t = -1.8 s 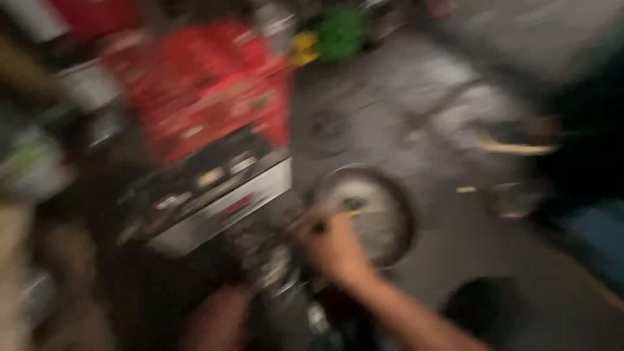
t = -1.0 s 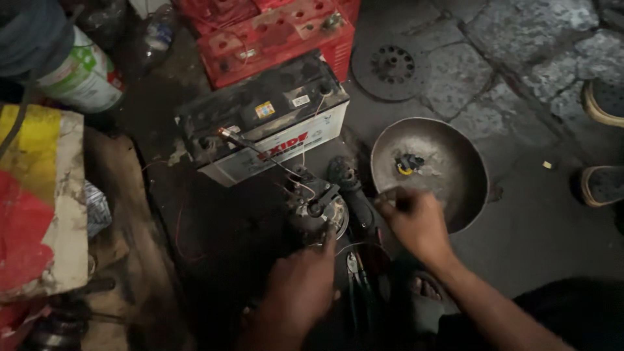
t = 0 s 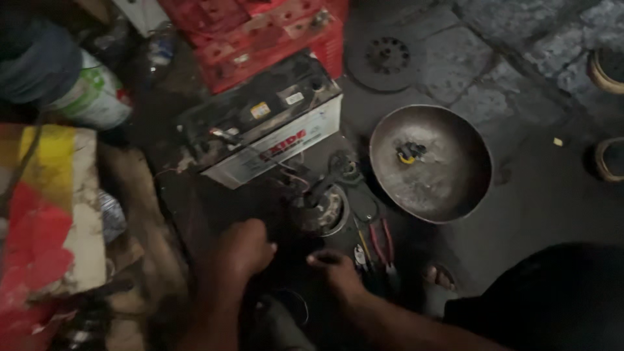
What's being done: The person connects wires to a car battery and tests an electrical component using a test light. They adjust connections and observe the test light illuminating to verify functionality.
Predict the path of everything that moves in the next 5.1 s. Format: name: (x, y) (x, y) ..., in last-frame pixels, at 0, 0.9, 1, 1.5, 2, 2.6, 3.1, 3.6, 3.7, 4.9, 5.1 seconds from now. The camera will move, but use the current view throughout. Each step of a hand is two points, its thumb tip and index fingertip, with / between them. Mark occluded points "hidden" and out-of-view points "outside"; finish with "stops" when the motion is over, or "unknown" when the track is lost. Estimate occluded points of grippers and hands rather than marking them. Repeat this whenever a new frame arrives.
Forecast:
test light with amber bulb: (226, 136) (226, 136) (226, 136) (226, 136) (226, 136) (226, 136) (226, 136) (226, 136) (226, 136) (293, 101) (321, 98)
thin white wire lead: (293, 297) (314, 288) (305, 281) (311, 260) (311, 264) (323, 248) (335, 232) (352, 229) (346, 235) (381, 218) (393, 206)
left hand: (275, 252)/(259, 242) (306, 228)/(297, 223) (306, 226)/(291, 217) (304, 224)/(290, 219) (296, 235)/(286, 232) (292, 230)/(287, 233) (298, 240)/(292, 239) (296, 233)/(296, 240) (297, 236)/(297, 241) (270, 210)/(271, 213) (266, 191)/(266, 194)
right hand: (308, 259)/(308, 261) (291, 244)/(293, 243) (292, 254)/(296, 241) (306, 267)/(284, 215) (328, 304)/(315, 283) (284, 273)/(274, 269) (353, 256)/(336, 230) (337, 178)/(337, 177) (332, 175)/(334, 175) (421, 218)/(413, 221) (421, 213)/(416, 217)

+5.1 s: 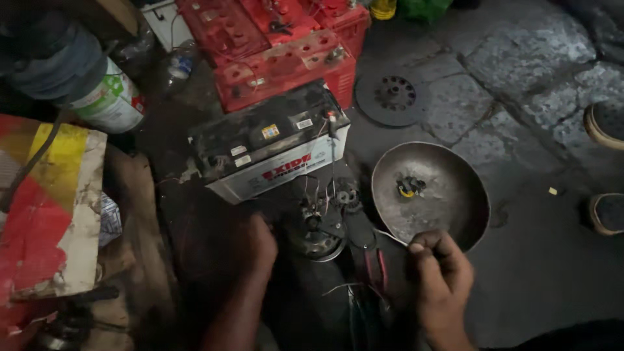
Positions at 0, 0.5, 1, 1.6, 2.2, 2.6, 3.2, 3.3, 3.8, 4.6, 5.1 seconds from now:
test light with amber bulb: (331, 127) (377, 148) (412, 224) (412, 224) (418, 225) (485, 178) (500, 194) (478, 183) (436, 209) (424, 201) (411, 180)
thin white wire lead: (392, 238) (388, 248) (378, 255) (342, 254) (365, 305) (371, 306) (357, 312) (355, 312) (355, 315) (355, 313) (352, 275)
left hand: (266, 210)/(266, 214) (268, 184)/(274, 190) (280, 173)/(287, 175) (347, 259)/(345, 257) (359, 311)/(354, 309) (363, 308)/(351, 305) (352, 313)/(346, 305) (348, 318)/(342, 313) (343, 321)/(339, 313) (340, 320)/(336, 315) (342, 293)/(337, 291)
right hand: (419, 248)/(414, 251) (398, 255)/(394, 269) (386, 261)/(381, 270) (345, 288)/(349, 283) (421, 241)/(435, 241) (463, 143)/(444, 146) (425, 205)/(424, 195) (404, 209)/(402, 199) (372, 230)/(371, 222) (368, 228)/(369, 223) (366, 227)/(368, 226)

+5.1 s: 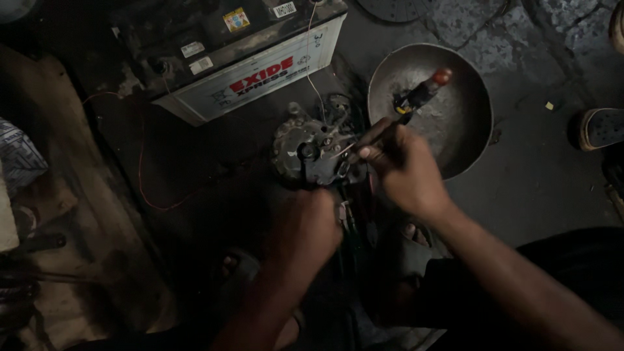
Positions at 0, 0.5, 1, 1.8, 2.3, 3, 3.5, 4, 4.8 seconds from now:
test light with amber bulb: (424, 93) (433, 111) (434, 116) (441, 114) (443, 109) (426, 109) (434, 132) (408, 180) (436, 145)
thin white wire lead: (344, 204) (341, 193) (341, 194) (351, 196) (355, 201) (343, 192) (325, 207) (327, 205) (348, 196)
left hand: (334, 222)/(328, 221) (341, 201)/(332, 208) (343, 200)/(334, 206) (351, 203)/(349, 198) (351, 208)/(350, 200) (340, 202)/(339, 194) (321, 212)/(320, 204) (316, 208)/(321, 201) (345, 202)/(342, 194)
right hand: (364, 151)/(366, 150) (363, 156)/(364, 155) (363, 159)/(365, 157) (368, 154)/(369, 152) (369, 150)/(370, 146) (359, 155)/(360, 155) (360, 161)/(362, 157) (359, 178)/(359, 167) (364, 149)/(362, 141)

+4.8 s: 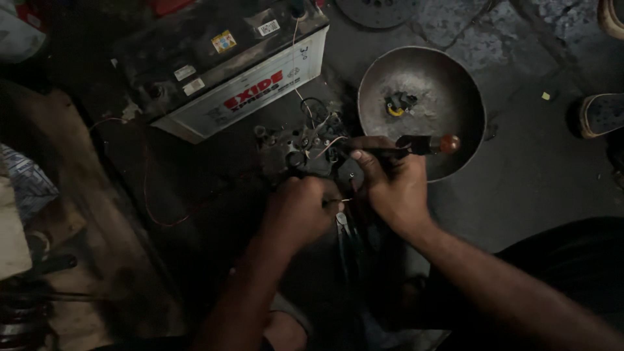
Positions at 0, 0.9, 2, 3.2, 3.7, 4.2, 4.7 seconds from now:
test light with amber bulb: (421, 145) (414, 136) (412, 129) (423, 122) (457, 124) stops
thin white wire lead: (344, 201) (347, 200) (347, 198) (257, 140) (257, 151) (263, 157) (263, 161)
left hand: (341, 207)/(338, 199) (344, 206)/(341, 198) (345, 205)/(343, 194) (257, 140)/(254, 142) (253, 154)/(254, 152) (258, 162)/(254, 161) (257, 164)/(251, 165)
right hand: (355, 153)/(353, 146) (351, 144)/(347, 142) (350, 144)/(346, 140) (351, 144)/(349, 137) (369, 133)/(370, 124) stops

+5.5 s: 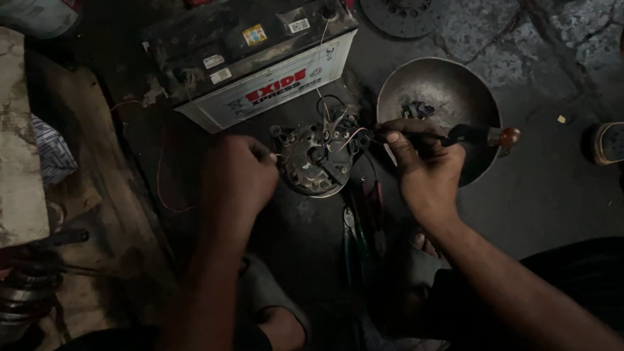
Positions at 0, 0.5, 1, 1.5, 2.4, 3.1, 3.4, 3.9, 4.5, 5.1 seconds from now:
test light with amber bulb: (477, 136) (477, 134) (474, 135) (474, 126) (446, 133) (450, 123) stops
thin white wire lead: (278, 156) (270, 155) (269, 159) (267, 158) (272, 159) (270, 159) (282, 157) (380, 200) (365, 187) (365, 172)
left hand: (270, 158)/(262, 160) (265, 157)/(255, 159) (265, 160)/(256, 162) (262, 160)/(255, 161) (268, 159)/(258, 162) (264, 161)/(255, 161) (277, 163)/(269, 162) (382, 181)/(376, 182) (363, 179)/(361, 181) (349, 176)/(355, 200)
right hand: (390, 136)/(388, 127) (391, 136)/(389, 127) (389, 136)/(386, 128) (389, 138)/(388, 129) (373, 144)/(369, 136) (373, 148)/(373, 133) (398, 154)/(396, 136) (405, 189)/(392, 181) (376, 225)/(366, 211) (373, 189)/(370, 188)

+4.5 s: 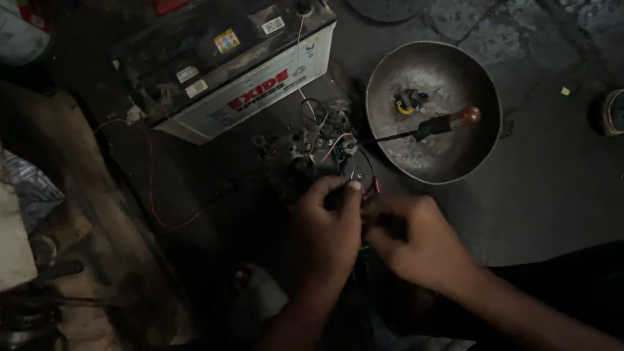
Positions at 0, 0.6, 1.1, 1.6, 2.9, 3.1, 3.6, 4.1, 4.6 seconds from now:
thin white wire lead: (359, 190) (357, 175) (362, 168) (359, 170) (364, 161) (365, 159) (371, 161) (355, 187) (355, 192)
left hand: (356, 182)/(354, 183) (340, 182)/(350, 204) (340, 183)/(345, 207) (340, 188)/(351, 208) (312, 190)/(257, 129) (317, 211)/(260, 131) (302, 211)/(261, 135) (301, 221)/(269, 138) (304, 220)/(267, 137)
right hand: (374, 229)/(362, 215) (366, 192)/(364, 191) (372, 187)/(370, 183) (371, 189)/(369, 187) (377, 179)/(378, 179) (380, 178)/(382, 178) (387, 178)/(387, 178) (376, 210)/(368, 199) (376, 213)/(367, 204)

